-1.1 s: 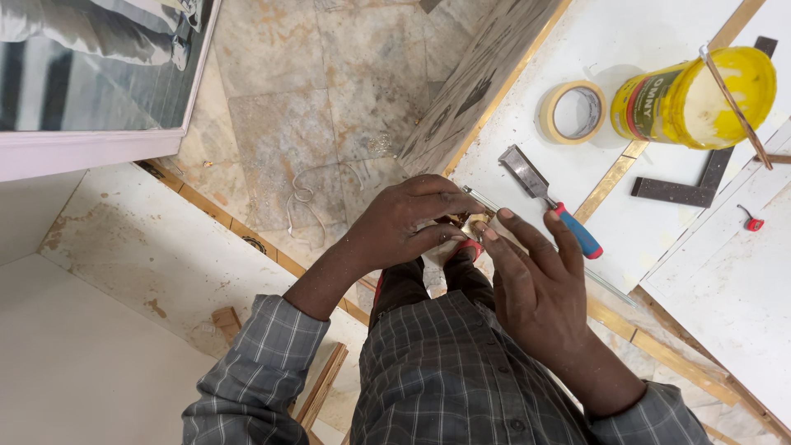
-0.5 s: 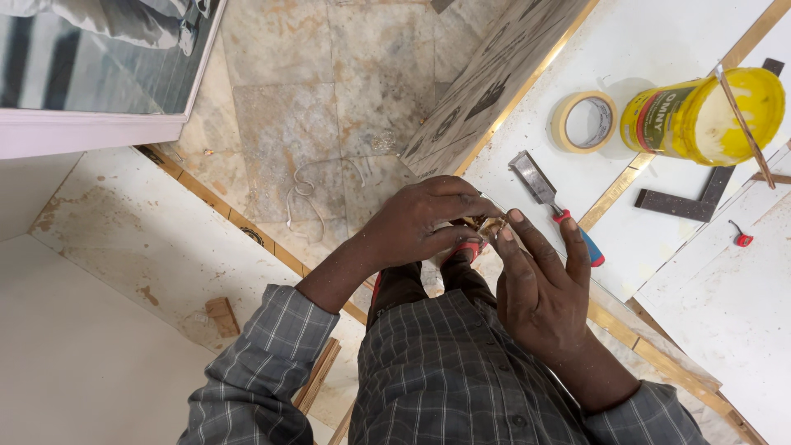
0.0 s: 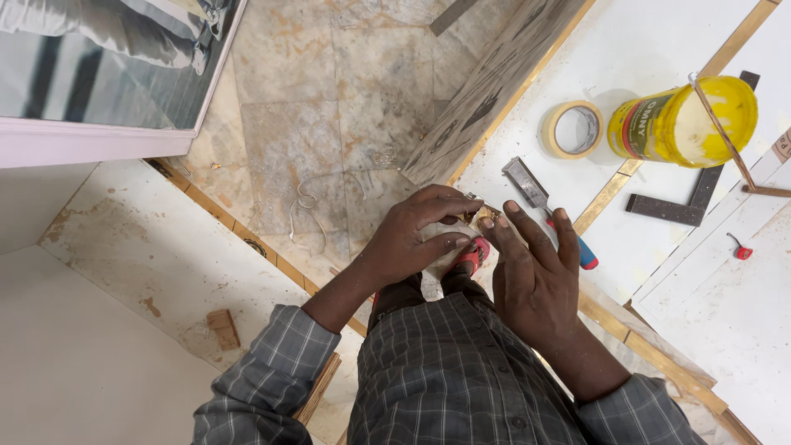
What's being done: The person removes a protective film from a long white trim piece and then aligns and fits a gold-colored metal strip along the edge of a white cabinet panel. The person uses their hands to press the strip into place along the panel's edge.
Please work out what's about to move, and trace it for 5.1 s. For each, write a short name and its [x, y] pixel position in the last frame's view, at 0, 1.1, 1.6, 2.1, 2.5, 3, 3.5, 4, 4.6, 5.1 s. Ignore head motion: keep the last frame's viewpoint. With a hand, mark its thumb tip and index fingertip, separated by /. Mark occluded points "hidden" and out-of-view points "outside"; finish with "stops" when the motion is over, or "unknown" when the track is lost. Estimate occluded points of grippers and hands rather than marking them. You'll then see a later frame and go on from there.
small scrap of protective film: [473, 198] [449, 182] [449, 184] [453, 184] [456, 183] [459, 185] [458, 190] [493, 203] [537, 220] hidden
left hand: [466, 241]/[479, 203] [466, 205]/[450, 172] [463, 203]/[448, 173] [465, 203]/[450, 174] [469, 205]/[454, 176] [472, 205]/[458, 177] [468, 206]/[458, 176] [493, 244]/[515, 223] [518, 246]/[561, 215] [525, 272]/[581, 260]
right hand: [509, 246]/[502, 221] [509, 243]/[509, 201] [517, 265]/[501, 235] [538, 284]/[568, 251] [501, 248]/[541, 208] [505, 244]/[542, 209] [516, 260]/[559, 210] [588, 310]/[647, 278] [644, 336]/[730, 328] [641, 403]/[726, 435]

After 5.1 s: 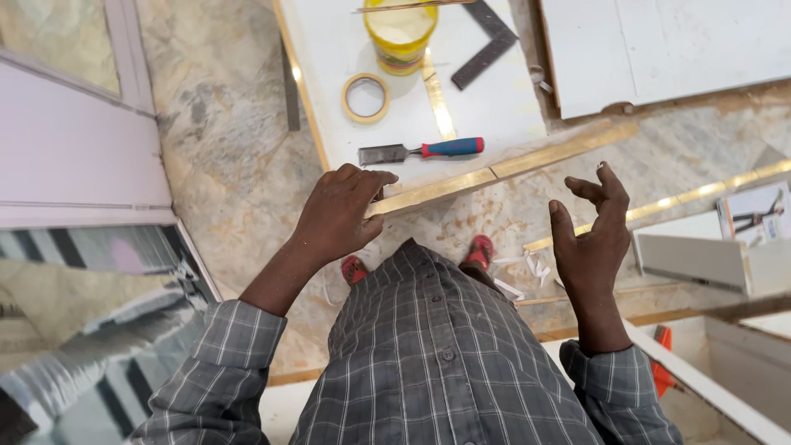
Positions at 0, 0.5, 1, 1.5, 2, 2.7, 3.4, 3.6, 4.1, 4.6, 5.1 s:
small scrap of protective film: hidden hidden hidden hidden hidden [548, 147] [549, 148] [549, 147] [538, 147] [544, 134] [642, 139]
left hand: [377, 221]/[390, 181] [397, 209]/[407, 175] [443, 195]/[452, 162] [511, 174]/[522, 137] [551, 163]/[561, 128] [546, 163]/[563, 130] [555, 156]/[560, 138] [557, 156]/[561, 139] [546, 151]/[549, 135] [562, 125]/[559, 106] [637, 208]/[616, 124]
right hand: [552, 207]/[603, 167] [570, 241]/[623, 213] [563, 244]/[615, 219] [557, 208]/[593, 173] [575, 194]/[600, 152] [540, 214]/[566, 157] [525, 199]/[577, 156] [521, 197]/[568, 161] [508, 200]/[543, 168] [531, 204]/[535, 185] [643, 144]/[632, 108]

